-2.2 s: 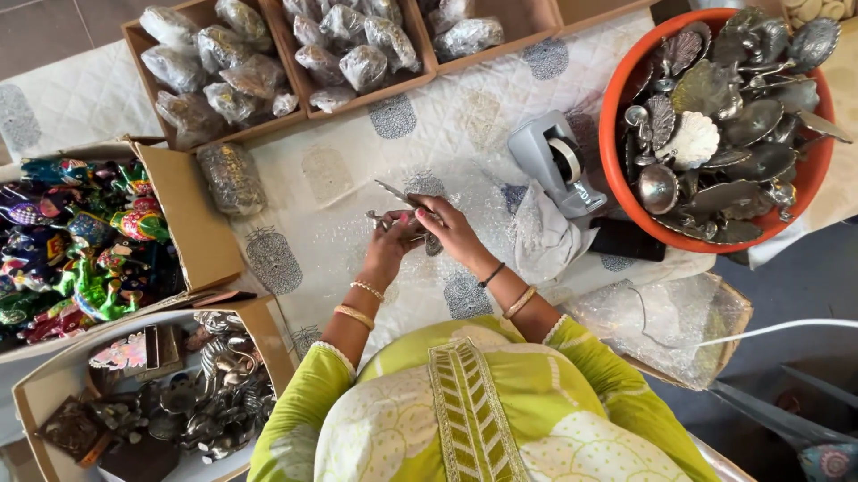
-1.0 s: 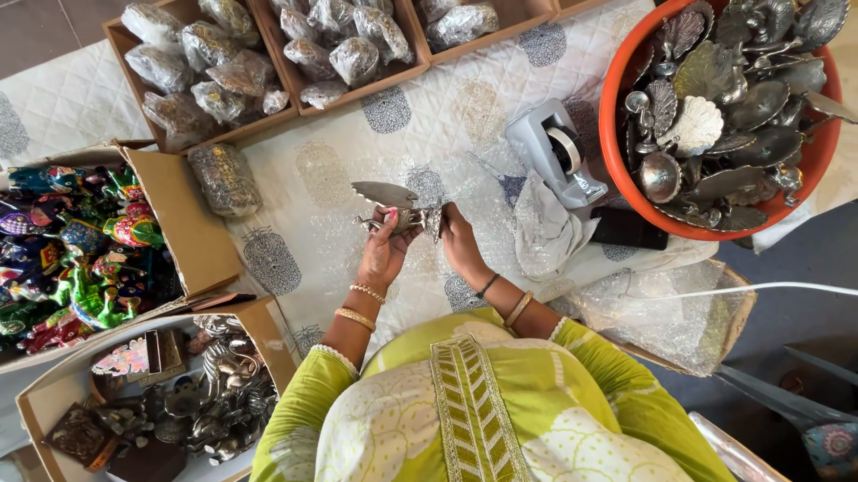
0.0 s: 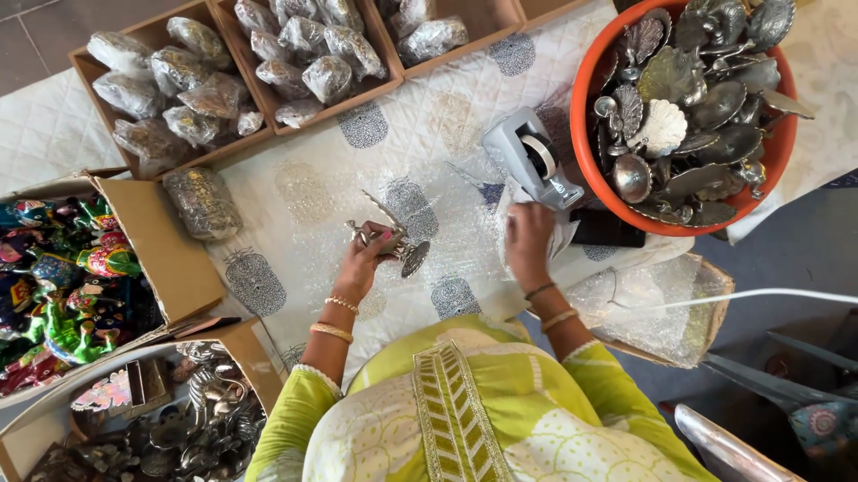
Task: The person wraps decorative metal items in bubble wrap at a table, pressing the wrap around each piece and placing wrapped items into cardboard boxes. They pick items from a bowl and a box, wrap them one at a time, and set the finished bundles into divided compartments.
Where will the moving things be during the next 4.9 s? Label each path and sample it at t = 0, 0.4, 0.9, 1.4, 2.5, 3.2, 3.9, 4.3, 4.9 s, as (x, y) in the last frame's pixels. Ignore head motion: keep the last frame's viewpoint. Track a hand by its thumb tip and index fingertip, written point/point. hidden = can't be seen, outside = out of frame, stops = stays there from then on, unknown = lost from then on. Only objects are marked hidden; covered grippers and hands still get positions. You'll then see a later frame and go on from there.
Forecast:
scalloped metal dish ornament: (390, 234) (402, 231) (399, 247) (402, 245) (400, 225) (395, 228) (384, 208) (393, 214) (419, 223)
white wiping cloth: (534, 225) (524, 227) (379, 229) (400, 231) (429, 188) (402, 246) (454, 230) (519, 169) (504, 190)
left hand: (384, 236)/(384, 231) (402, 243)/(398, 236) (403, 244)/(393, 219) (404, 242)/(385, 219) (406, 233)/(390, 218) (392, 235)/(385, 215) (386, 227)/(381, 208) (389, 237)/(389, 208) (409, 243)/(408, 214)
right hand: (505, 220)/(507, 212) (540, 233)/(539, 222) (388, 218)/(384, 206) (421, 245)/(422, 246) (422, 219)/(399, 199) (410, 274)/(399, 262) (474, 228)/(475, 211) (518, 191)/(524, 167) (444, 240)/(446, 229)

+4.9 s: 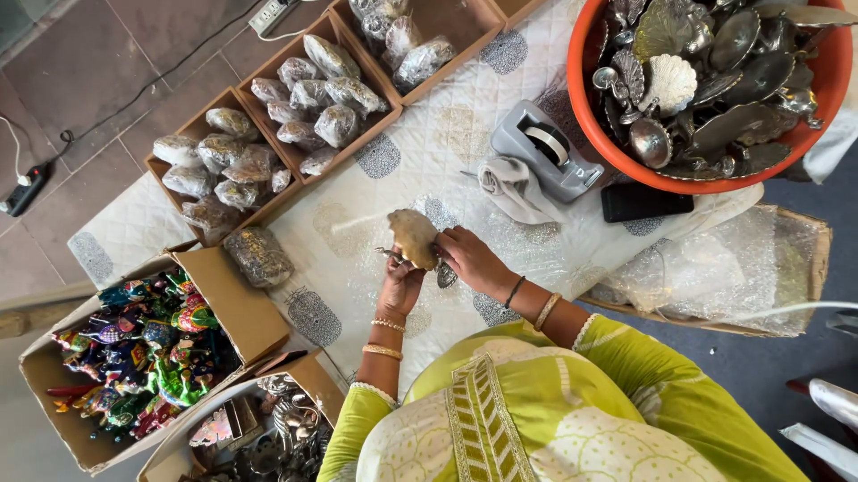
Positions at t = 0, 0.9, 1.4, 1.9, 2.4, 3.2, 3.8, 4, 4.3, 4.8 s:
left hand: (413, 262)/(410, 236) (408, 263)/(403, 251) (402, 287)/(378, 256) (360, 241)/(325, 228) (373, 237)/(373, 234) (438, 278)/(433, 248) (435, 276)/(420, 244) (435, 278)/(419, 237) (432, 275)/(433, 239) (425, 274)/(440, 250)
right hand: (439, 254)/(439, 244) (452, 235)/(448, 224) (439, 254)/(435, 242) (451, 252)/(421, 243) (458, 253)/(426, 246) (423, 231)/(421, 214) (427, 241)/(420, 219) (433, 238)/(430, 220) (442, 241)/(441, 226) (431, 199)/(424, 178)

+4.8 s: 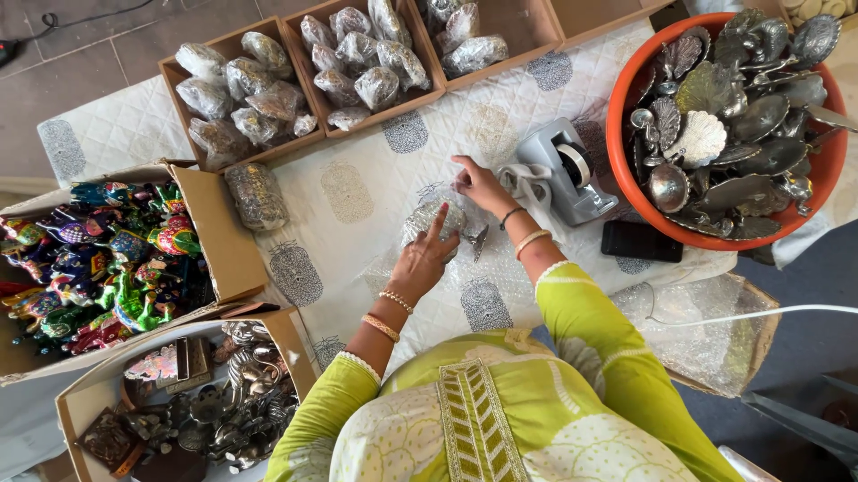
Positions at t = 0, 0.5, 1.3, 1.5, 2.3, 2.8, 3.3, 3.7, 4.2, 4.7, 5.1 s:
right hand: (454, 185)/(452, 163) (455, 205)/(449, 199) (458, 220)/(455, 199) (458, 212)/(447, 186) (455, 204)/(447, 195) (458, 211)/(446, 198) (462, 212)/(449, 201) (463, 211)/(453, 202) (462, 213)/(455, 206) (471, 228)/(456, 209) (468, 231)/(461, 209)

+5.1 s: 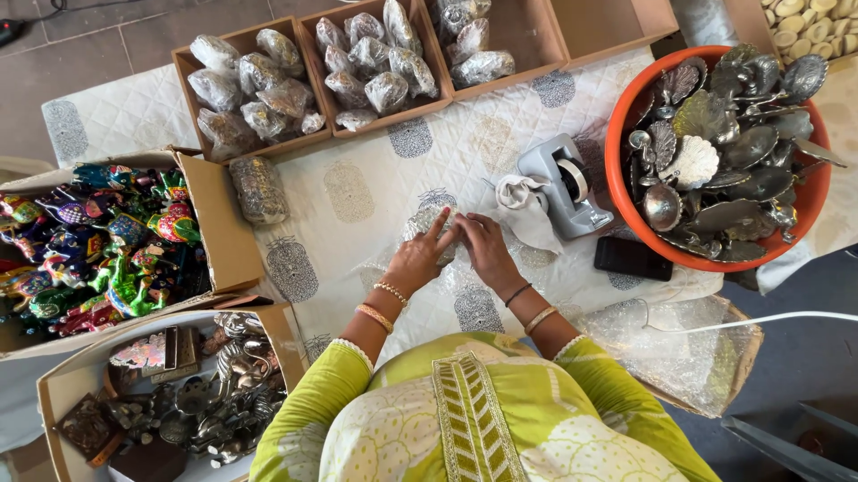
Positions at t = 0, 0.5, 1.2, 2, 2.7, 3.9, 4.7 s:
clear bubble wrap sheet: (442, 236) (448, 236) (450, 234) (453, 237) (458, 239) stops
right hand: (464, 237)/(459, 216) (453, 214)/(447, 210) (464, 222)/(457, 215) (467, 221)/(470, 218) (485, 221)/(486, 215) (505, 222)/(504, 218) (494, 223)/(493, 210)

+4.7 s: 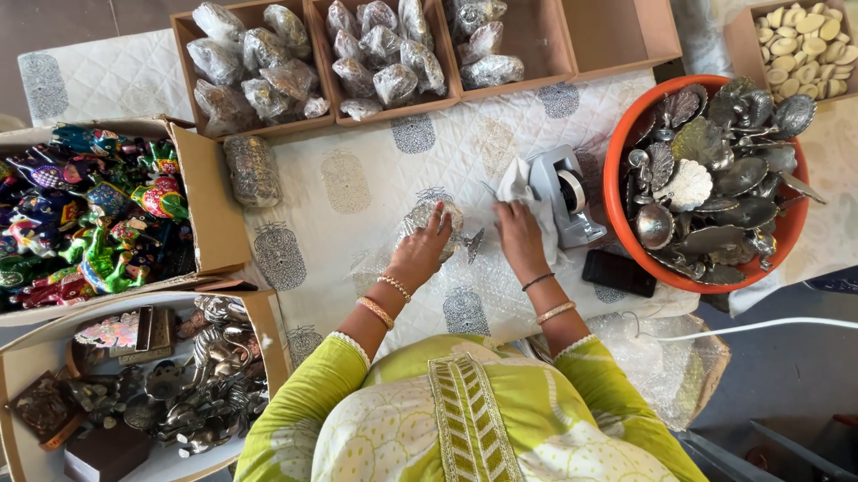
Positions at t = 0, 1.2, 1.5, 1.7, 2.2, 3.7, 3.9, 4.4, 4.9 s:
scalloped metal dish ornament: (436, 225) (430, 226) (430, 226) (431, 225) (426, 222) (433, 226) (434, 228) (436, 227) (430, 247)
clear bubble wrap sheet: (461, 241) (432, 239) (422, 237) (426, 237) (431, 230) (443, 235) (445, 237) (449, 238) (450, 256)
left hand: (434, 266)/(447, 215) (407, 250)/(390, 212) (382, 265)/(371, 237) (371, 262)/(377, 247) (442, 235)/(443, 221) (425, 236)/(416, 217) (425, 238)/(414, 223) (429, 238)/(419, 208) (423, 253)/(419, 225)
right hand: (494, 224)/(494, 211) (445, 233)/(433, 203) (444, 233)/(433, 204) (449, 233)/(432, 205) (449, 235)/(437, 209) (443, 243)/(442, 226) (441, 244)/(442, 228) (440, 237)/(447, 210) (430, 254)/(435, 212)

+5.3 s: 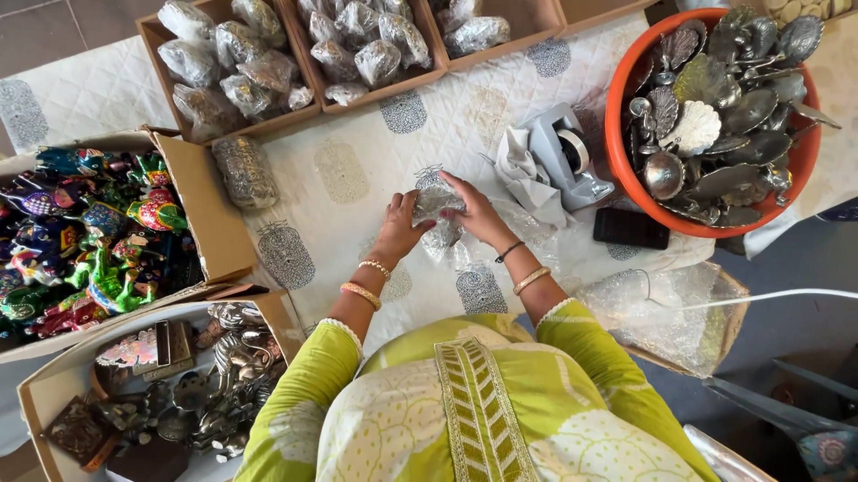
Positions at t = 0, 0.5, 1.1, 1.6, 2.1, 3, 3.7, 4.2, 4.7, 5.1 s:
left hand: (433, 227)/(418, 193) (434, 217)/(417, 194) (445, 221)/(422, 190) (429, 213)/(417, 191) (427, 207)/(417, 190) (432, 219)/(416, 210) (421, 206)/(416, 199) (442, 212)/(417, 180) (452, 215)/(426, 194) (447, 227)/(429, 187)
right hand: (438, 216)/(439, 173) (440, 207)/(438, 172) (441, 207)/(443, 175) (440, 205)/(443, 175) (442, 203)/(445, 173) (440, 207)/(443, 176) (442, 204)/(446, 174) stops

